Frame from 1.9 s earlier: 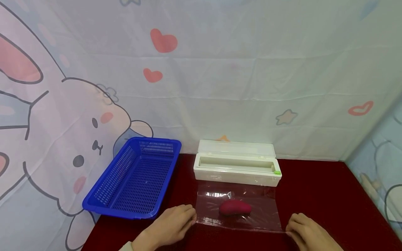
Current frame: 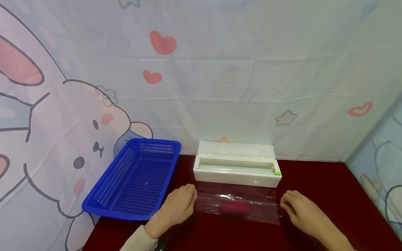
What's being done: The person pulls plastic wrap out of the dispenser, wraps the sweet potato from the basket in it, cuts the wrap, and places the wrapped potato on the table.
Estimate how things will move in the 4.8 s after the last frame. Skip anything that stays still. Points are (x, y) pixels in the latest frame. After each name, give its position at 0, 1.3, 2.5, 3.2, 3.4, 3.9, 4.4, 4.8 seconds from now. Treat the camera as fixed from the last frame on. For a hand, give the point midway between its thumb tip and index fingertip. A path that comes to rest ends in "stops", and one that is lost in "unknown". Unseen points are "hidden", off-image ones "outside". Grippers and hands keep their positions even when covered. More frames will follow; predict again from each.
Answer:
right hand: (275, 202) (271, 195) (268, 200) (266, 204) stops

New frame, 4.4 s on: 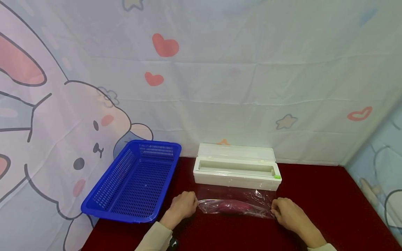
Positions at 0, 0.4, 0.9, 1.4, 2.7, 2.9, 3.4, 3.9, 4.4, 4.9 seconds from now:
left hand: (195, 200) (195, 200) (196, 200) (196, 198) (199, 191) (201, 191) (209, 188) (214, 187) (223, 182) (229, 180)
right hand: (266, 207) (266, 207) (268, 207) (269, 207) (272, 201) (272, 198) (274, 191) (275, 186) (273, 181) (272, 174)

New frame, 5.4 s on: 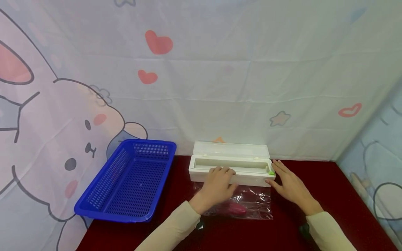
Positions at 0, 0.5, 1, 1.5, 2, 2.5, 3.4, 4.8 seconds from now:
left hand: (233, 175) (240, 172) (243, 170) (246, 171) (250, 170) (255, 168) (262, 168) (267, 168)

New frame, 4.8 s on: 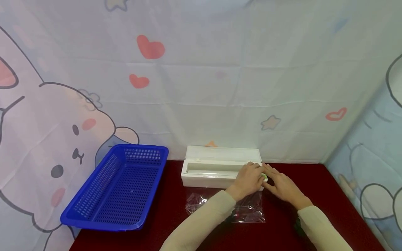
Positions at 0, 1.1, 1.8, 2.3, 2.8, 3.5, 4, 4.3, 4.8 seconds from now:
green slide cutter: (264, 176) (262, 176) (259, 177) (258, 177) (258, 177) (256, 176) (254, 176) stops
left hand: (259, 171) (258, 173) (254, 174) (254, 173) (253, 173) (252, 173) stops

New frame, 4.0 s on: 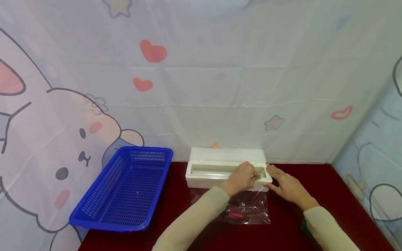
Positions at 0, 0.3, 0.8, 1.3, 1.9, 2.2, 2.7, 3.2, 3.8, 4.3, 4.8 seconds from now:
green slide cutter: (259, 177) (258, 177) (257, 176) (253, 176) (249, 176) (244, 176) (240, 176) (237, 175) (228, 175) stops
left hand: (254, 174) (254, 174) (253, 174) (250, 174) (245, 174) (240, 173) (237, 173) (233, 173) (226, 173) stops

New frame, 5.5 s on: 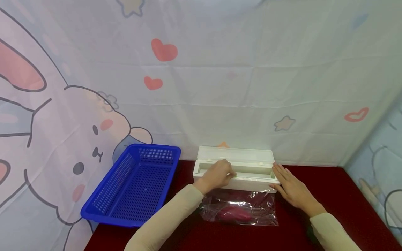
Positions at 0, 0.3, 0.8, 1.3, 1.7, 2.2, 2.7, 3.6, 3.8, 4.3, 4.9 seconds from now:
green slide cutter: (234, 174) (232, 174) (223, 174) (219, 174) (215, 173) (213, 173) (209, 172) (202, 172) (202, 171) (197, 171) (197, 171)
left hand: (231, 172) (228, 173) (221, 172) (217, 171) (214, 171) (211, 171) (208, 171) (201, 170) (201, 170) (194, 170) (191, 170)

